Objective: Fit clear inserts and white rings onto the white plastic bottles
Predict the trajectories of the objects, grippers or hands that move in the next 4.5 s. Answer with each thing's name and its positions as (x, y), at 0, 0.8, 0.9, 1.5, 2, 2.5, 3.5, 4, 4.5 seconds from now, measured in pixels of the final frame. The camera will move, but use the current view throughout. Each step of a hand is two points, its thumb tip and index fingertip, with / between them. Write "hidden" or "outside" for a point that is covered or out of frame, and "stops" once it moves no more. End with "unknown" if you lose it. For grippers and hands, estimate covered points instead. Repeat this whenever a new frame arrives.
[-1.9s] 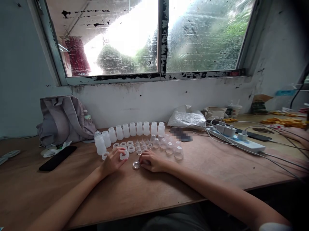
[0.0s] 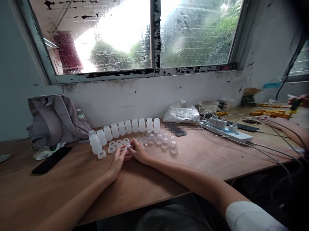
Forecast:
white plastic bottle: (102, 138) (102, 138) (102, 138) (102, 138) (102, 138) (104, 135) (136, 151) (134, 153) (134, 155)
white screw ring: (128, 150) (129, 149) (129, 151) (130, 152) (130, 151) (129, 152) (135, 136) (132, 143) (131, 145)
clear silicone nipple insert: (129, 149) (130, 149) (131, 150) (132, 150) (132, 149) (132, 150) (136, 133) (132, 139) (131, 141)
left hand: (126, 148)/(126, 145) (127, 156)/(128, 148) (127, 157)/(129, 149) (114, 147)/(116, 145) (111, 143)/(111, 139) (110, 133)/(108, 130) (137, 154)/(129, 139) (137, 155)/(136, 144) (137, 157)/(137, 145)
right hand: (129, 148)/(131, 147) (131, 150)/(132, 147) (131, 151)/(132, 148) (132, 150)/(131, 149) (135, 151)/(130, 147) (133, 151)/(131, 148) (138, 137)/(136, 133) (135, 145)/(133, 141) (132, 142)/(132, 138)

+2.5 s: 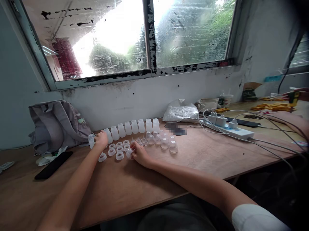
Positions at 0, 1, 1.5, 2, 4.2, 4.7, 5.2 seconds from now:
white plastic bottle: (102, 139) (133, 153) (131, 155) (131, 157) (143, 143) (146, 141) (137, 137)
white screw ring: (129, 154) (134, 138) (130, 145) (129, 146) (141, 137) (143, 140) (136, 135)
clear silicone nipple insert: (131, 152) (134, 135) (130, 141) (129, 143) (141, 136) (143, 138) (136, 134)
left hand: (109, 136)/(107, 133) (136, 155)/(128, 141) (136, 157)/(135, 145) (136, 158)/(136, 147) (148, 160)/(144, 151) (151, 158)/(146, 151) (145, 152)/(145, 147)
right hand: (133, 153)/(130, 149) (136, 138)/(134, 134) (134, 147)/(131, 143) (130, 144)/(130, 140) (144, 136)/(139, 136) (146, 137)/(144, 139) (139, 135)/(140, 135)

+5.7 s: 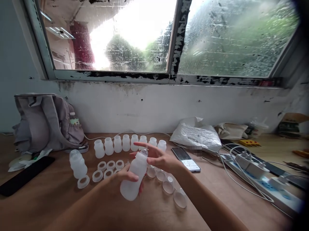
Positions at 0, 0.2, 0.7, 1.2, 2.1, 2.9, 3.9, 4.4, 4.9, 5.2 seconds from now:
white plastic bottle: (133, 182) (137, 182) (137, 175) (122, 158) (123, 160) (122, 165) (136, 176) (91, 157) stops
white screw ring: (141, 159) (143, 160) (142, 162) (128, 151) (134, 155) (137, 159) (134, 163) (90, 146) (88, 147) (88, 148)
clear silicone nipple insert: (144, 153) (146, 155) (145, 160) (133, 148) (141, 151) (145, 158) (134, 159) hidden hidden hidden
clear dome cap: hidden hidden hidden (157, 155) (145, 148) (145, 158) (134, 158) (90, 143) (88, 144) (87, 144)
left hand: (137, 178)/(145, 175) (146, 183)/(148, 174) (141, 183)/(144, 169) (127, 163)/(122, 156) (131, 165)/(131, 152) (131, 173)/(132, 155) (136, 167)/(137, 153) (95, 145)/(91, 140) (93, 144)/(87, 141) (95, 142)/(90, 135)
right hand: (147, 161)/(135, 146) (140, 163)/(140, 156) (134, 164)/(135, 164) (154, 160)/(155, 159) (152, 150)/(145, 142) (150, 161)/(146, 151) (138, 162)/(134, 151) (141, 155)/(138, 148) (139, 160)/(135, 154) (136, 162)/(133, 160)

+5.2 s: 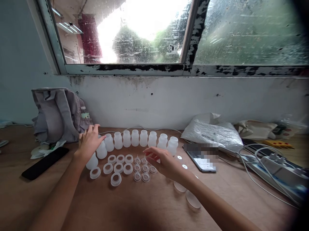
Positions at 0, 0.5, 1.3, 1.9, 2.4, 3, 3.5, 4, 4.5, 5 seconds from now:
white screw ring: (116, 179) (126, 188) (145, 205) (143, 209) (143, 208) (140, 197) (147, 192) (148, 194) (139, 189) (138, 188)
clear silicone nipple insert: (146, 176) (145, 177) (143, 202) (142, 201) (142, 200) (140, 190) (147, 186) (147, 188) (140, 184) (142, 184)
left hand: (106, 136)/(100, 129) (121, 175)/(119, 176) (143, 206)/(146, 193) (145, 211)/(145, 198) (144, 208)/(145, 196) (139, 183)/(139, 187) (140, 192)/(144, 185) (143, 201)/(145, 188) (139, 184)/(137, 179) (136, 179)/(137, 177)
right hand: (148, 158)/(144, 156) (146, 177)/(145, 175) (153, 180)/(150, 179) (152, 183)/(148, 181) (151, 184)/(148, 182) (143, 196)/(141, 189) (148, 185)/(150, 184) (148, 186)/(151, 184) (144, 188)/(144, 182) (147, 184)/(147, 189)

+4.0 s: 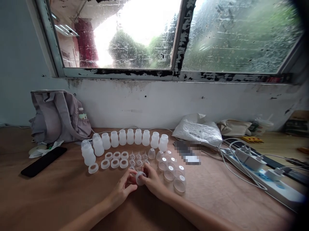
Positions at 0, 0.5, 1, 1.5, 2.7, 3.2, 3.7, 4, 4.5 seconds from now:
white plastic bottle: (106, 141) (106, 141) (106, 141) (106, 141) (112, 140) (127, 173) (126, 168) (127, 174) (129, 179)
white screw ring: (140, 178) (133, 174) (132, 173) (135, 169) (136, 170) (139, 165) (141, 166) (139, 172) (141, 179)
clear silicone nipple insert: (141, 177) (134, 174) (136, 173) (138, 169) (138, 170) (143, 165) (145, 165) (144, 168) (146, 175)
left hand: (136, 187)/(138, 177) (133, 173)/(132, 171) (131, 170)/(132, 169) (95, 151)/(81, 141) (115, 138)/(112, 137) (128, 173)/(125, 164) (131, 174)/(127, 161) (133, 180)/(132, 169) (134, 187)/(135, 172)
right hand: (142, 176)/(144, 174) (138, 176)/(138, 171) (140, 172)/(140, 178) (142, 168)/(143, 175) (141, 169)/(141, 175) (145, 164)/(145, 169) (148, 165)/(147, 166) (147, 168)/(146, 168) (147, 167)/(154, 181)

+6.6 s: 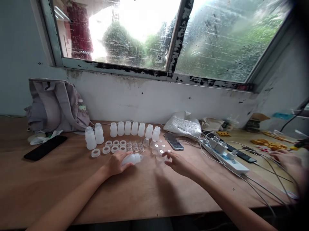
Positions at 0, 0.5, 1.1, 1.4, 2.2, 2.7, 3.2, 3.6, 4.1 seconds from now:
white plastic bottle: (128, 160) (127, 154) (130, 162) (133, 167) (136, 167) (135, 154) (127, 155) (128, 157) (111, 128)
white screw ring: (137, 158) (134, 151) (140, 159) (142, 164) (144, 162) (140, 149) (127, 147) (128, 147) (110, 121)
clear silicone nipple insert: (141, 157) (138, 149) (144, 157) (147, 162) (148, 160) (142, 146) (127, 143) (128, 143) hidden
clear dome cap: (167, 158) (142, 148) (144, 158) (146, 163) (147, 161) (142, 146) (126, 143) (127, 143) (110, 117)
left hand: (131, 164)/(134, 153) (128, 156)/(130, 147) (133, 160)/(135, 154) (132, 163)/(137, 159) (134, 165)/(139, 159) (134, 161)/(133, 150) (131, 163)/(124, 143) (131, 143)/(131, 140) (114, 118)/(111, 116)
right hand: (166, 161)/(162, 157) (147, 144)/(147, 149) (148, 153)/(148, 157) (150, 156)/(146, 160) (148, 152)/(148, 159) (139, 160)/(139, 152) (138, 161)/(137, 152) (141, 159)/(139, 153) (140, 159)/(138, 155)

